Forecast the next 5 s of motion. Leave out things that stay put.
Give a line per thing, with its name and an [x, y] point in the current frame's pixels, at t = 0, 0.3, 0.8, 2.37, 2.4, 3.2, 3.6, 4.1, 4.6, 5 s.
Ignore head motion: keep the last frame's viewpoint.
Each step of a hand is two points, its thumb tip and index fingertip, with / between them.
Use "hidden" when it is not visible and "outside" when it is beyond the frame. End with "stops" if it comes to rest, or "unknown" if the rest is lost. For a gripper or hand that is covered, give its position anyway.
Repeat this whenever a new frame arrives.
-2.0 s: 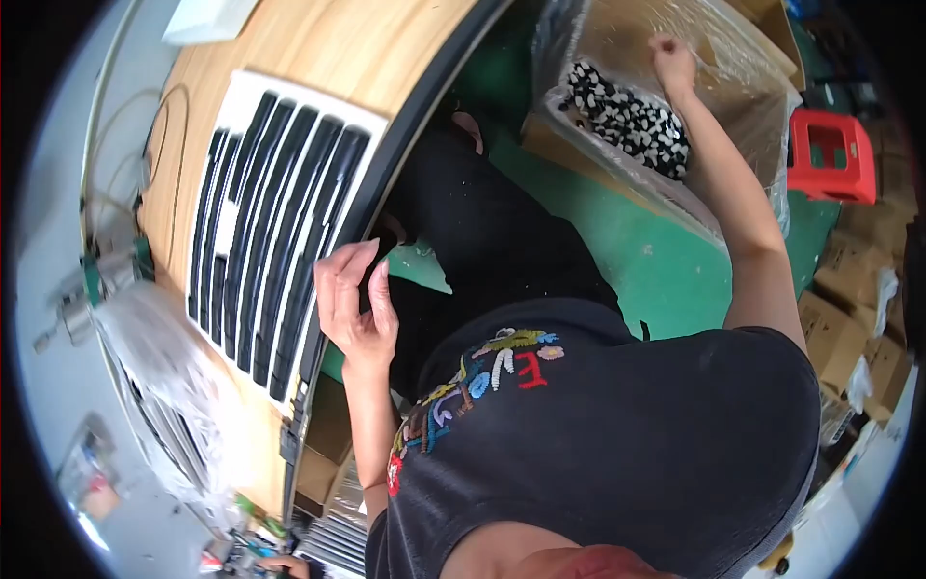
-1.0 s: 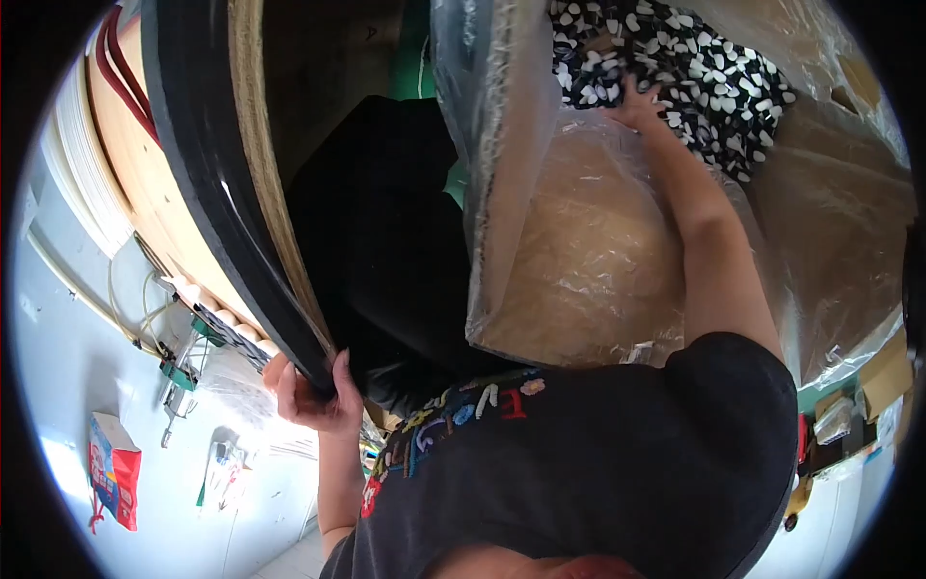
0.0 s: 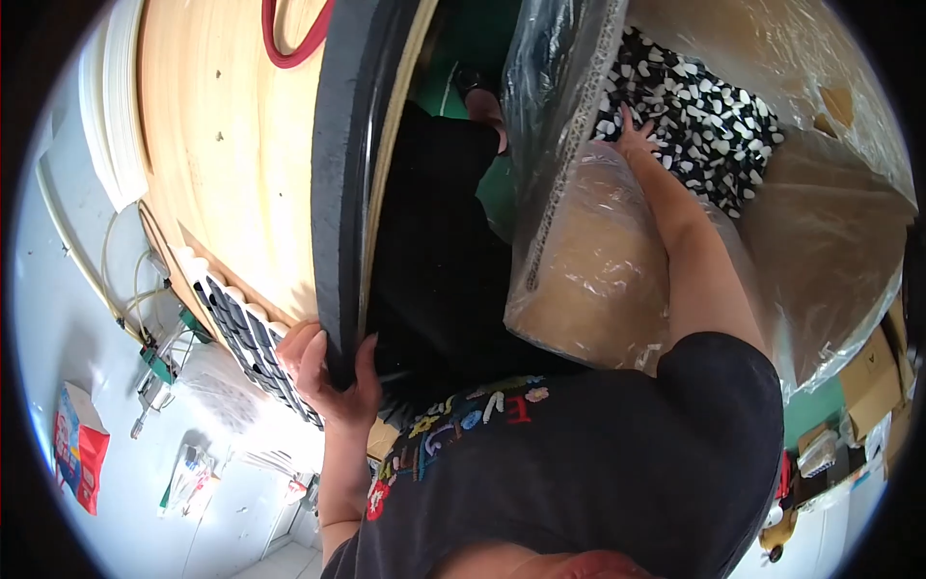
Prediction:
handful of black-and-white brush heads: hidden hidden [640, 122] [233, 230] [234, 234] [246, 297] stops
glossy black brush cap: hidden hidden hidden [262, 365] [262, 365] [255, 367] [241, 371] [274, 362] [278, 354] [277, 363]
white brush head with black base: hidden hidden hidden hidden hidden [235, 332] [233, 367] [227, 391] [241, 280] [238, 305]
left hand: [364, 334]/[321, 332] [365, 340]/[317, 339] [364, 335]/[319, 332] [489, 382]/[490, 377] [474, 406]/[474, 402] [256, 364]/[250, 367] [264, 378]/[261, 369] [282, 361]/[269, 361] [283, 354]/[274, 352] [282, 363]/[273, 361]
right hand: [593, 143]/[621, 102] [612, 144]/[627, 113] [629, 129]/[637, 107] [238, 249]/[183, 219] [236, 249]/[179, 224] [239, 337]/[214, 325] [244, 373]/[227, 359] [228, 393]/[226, 395] [236, 284]/[219, 270] [228, 305]/[213, 297]

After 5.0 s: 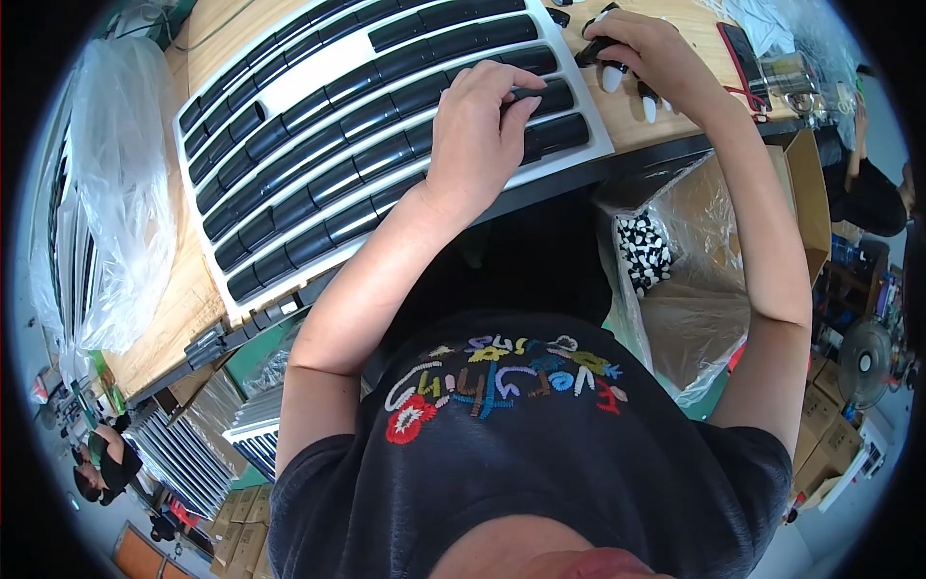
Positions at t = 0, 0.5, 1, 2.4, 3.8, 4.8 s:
glossy black brush cap: [522, 96] [522, 93] [524, 95] [627, 135] [658, 259] [294, 187]
white brush head with black base: [592, 52] [587, 48] [584, 46] [653, 146] [674, 273] [358, 177]
left hand: [530, 102]/[537, 91] [530, 103]/[534, 91] [532, 103]/[537, 94] [619, 134]/[633, 109] [694, 223]/[689, 254] [202, 160]/[290, 116]
right hand: [601, 46]/[587, 24] [606, 52]/[589, 33] [601, 50]/[585, 37] [645, 162]/[635, 136] [654, 271]/[674, 248] [324, 195]/[316, 121]

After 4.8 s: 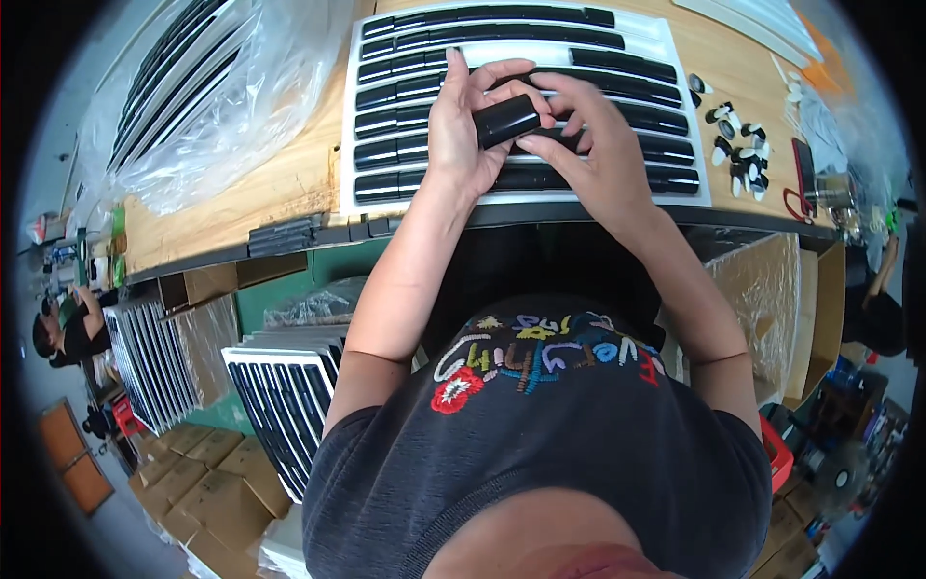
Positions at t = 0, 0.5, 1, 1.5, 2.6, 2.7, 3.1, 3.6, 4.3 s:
glossy black brush cap: [506, 120] [540, 59] [541, 92] [534, 154] [545, 83] [540, 51] stops
glossy black brush cap: [431, 59] [431, 59] [431, 59] [431, 59] [431, 59] [442, 57] [436, 52] [565, 114] [597, 133]
left hand: [444, 51]/[532, 69] [492, 40]/[533, 63] [517, 69]/[537, 69] [508, 76]/[568, 118] [496, 68]/[509, 67] [453, 54]/[455, 37] [437, 57]/[443, 49] [588, 119]/[581, 100] [611, 133]/[611, 116]
right hand: [533, 137]/[548, 85] [556, 63]/[542, 53] [544, 105]/[529, 96] [554, 163]/[539, 141] [552, 101]/[550, 69] [550, 60]/[551, 35] [633, 61]/[635, 40] [716, 122]/[713, 105] [703, 107]/[713, 116]

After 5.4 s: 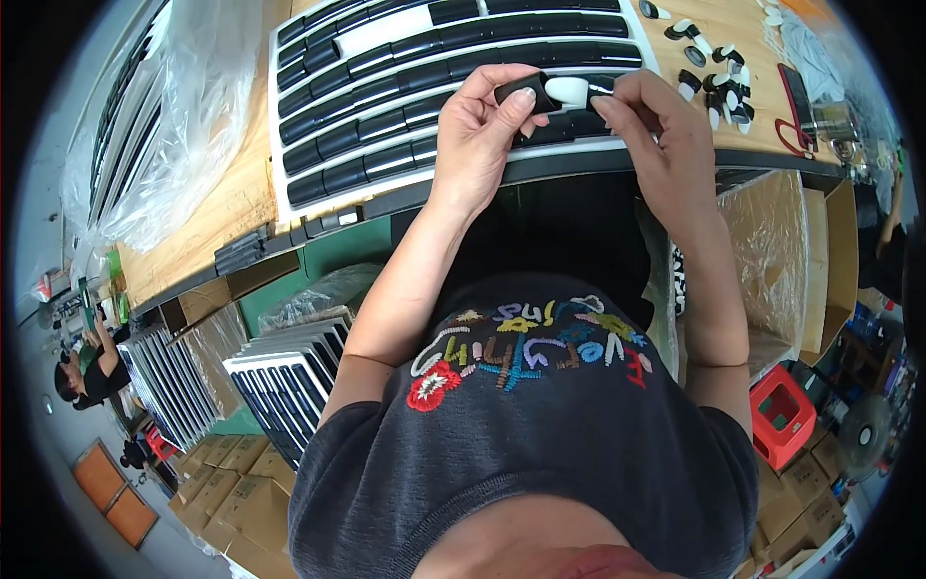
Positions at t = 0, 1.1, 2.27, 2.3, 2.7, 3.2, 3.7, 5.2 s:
glossy black brush cap: [524, 96] [510, 93] [550, 1] [550, 1] [550, 1] [550, 1] [550, 1] hidden
white brush head with black base: [579, 91] [547, 88] [572, 1] [572, 1] [572, 1] [572, 1] [572, 1] hidden
glossy black brush cap: [323, 54] [323, 54] [465, 90] [465, 91] [492, 85] [514, 103] [512, 118] outside
white brush head with black base: hidden hidden hidden hidden [666, 23] [570, 105] [549, 112] [607, 2]
left hand: [526, 93]/[536, 73] [488, 106]/[483, 77] [459, 85]/[461, 70] [453, 85]/[459, 70] [486, 82]/[495, 63] [527, 105]/[523, 80] [523, 115]/[515, 96] [300, 73]/[305, 61]
right hand: [610, 101]/[622, 111] [541, 81]/[555, 92] outside outside [661, 16]/[665, 20] [558, 126]/[578, 93] [553, 126]/[577, 131] outside

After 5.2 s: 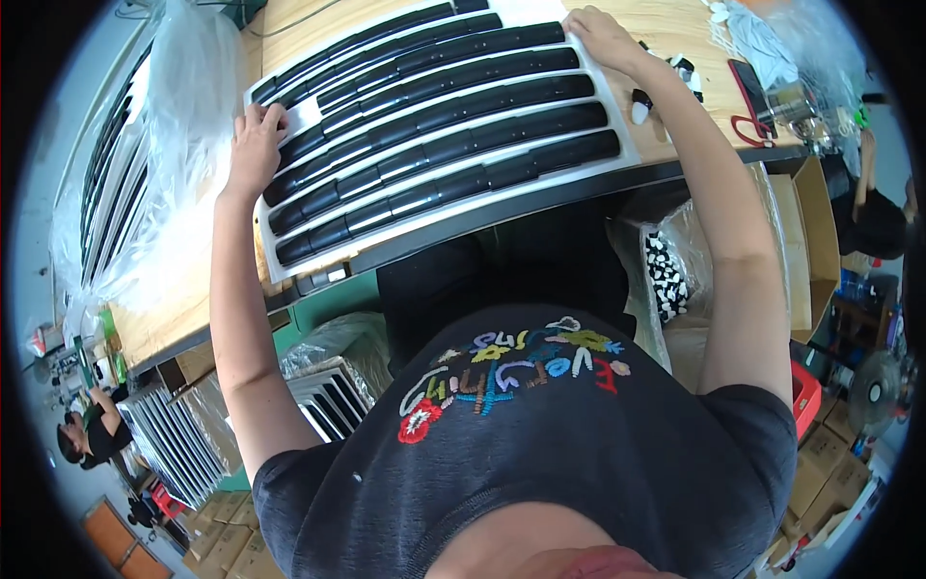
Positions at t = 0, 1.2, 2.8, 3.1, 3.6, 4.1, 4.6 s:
glossy black brush cap: [275, 124] [419, 117] [450, 138] [590, 25] [542, 35] [549, 60] [549, 60]
white brush head with black base: hidden [480, 110] [489, 127] [613, 26] [566, 32] [567, 59] [567, 59]
glossy black brush cap: hidden hidden hidden hidden hidden [488, 22] [499, 5]
left hand: [276, 132]/[280, 120] [401, 116]/[419, 92] [463, 122]/[455, 113] [480, 162]/[473, 133] [477, 167]/[475, 138] [472, 37]/[489, 12] [497, 13]/[506, 2]
right hand: [568, 23]/[571, 23] [515, 99]/[477, 93] [484, 108]/[480, 103] [602, 12]/[615, 18] [561, 27]/[569, 34] [558, 24]/[557, 27] [647, 100]/[651, 91]

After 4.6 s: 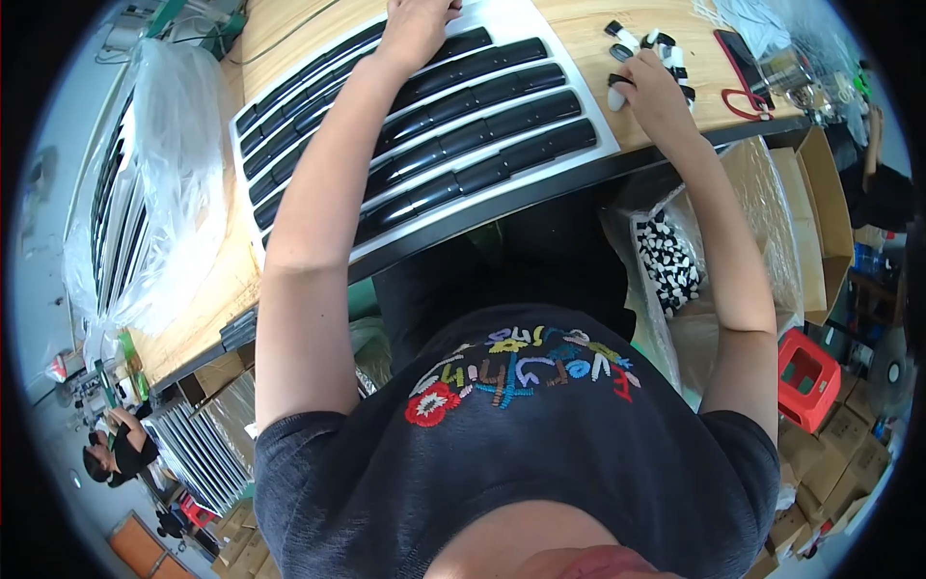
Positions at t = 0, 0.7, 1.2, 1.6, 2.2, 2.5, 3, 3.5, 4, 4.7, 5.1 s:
glossy black brush cap: [450, 6] [432, 126] [441, 158] [459, 124] [499, 30] [499, 30] [499, 30] [499, 30] [499, 30] hidden hidden
white brush head with black base: [619, 90] [449, 126] [446, 162] [466, 126] [530, 23] [517, 25] [517, 25] [517, 25] [517, 25] hidden hidden
glossy black brush cap: hidden hidden hidden hidden [419, 27] [410, 25] [464, 106] [468, 129] [439, 152] [459, 186] [463, 13]
white brush head with black base: hidden [590, 36] [590, 36] [590, 36] [611, 30] [617, 28] [576, 54] [481, 125] [443, 147] [454, 193] [477, 3]
left hand: [450, 14]/[457, 2] [449, 127]/[448, 99] [468, 160]/[459, 137] [469, 117]/[463, 99] [424, 28]/[426, 21] [410, 11]/outside [465, 100]/[473, 87] [478, 132]/[474, 119] [455, 143]/[440, 139] [478, 179]/[473, 162] [376, 48]/[377, 31]
right hand: [620, 79]/[624, 69] [519, 110]/[542, 117] [492, 162]/[523, 164] [495, 104]/[516, 114] [539, 4]/[554, 9] [622, 22]/[634, 29] [595, 46]/[595, 45] [515, 102]/[512, 108] [494, 123]/[486, 127] [442, 58]/[406, 151] outside/[485, 5]

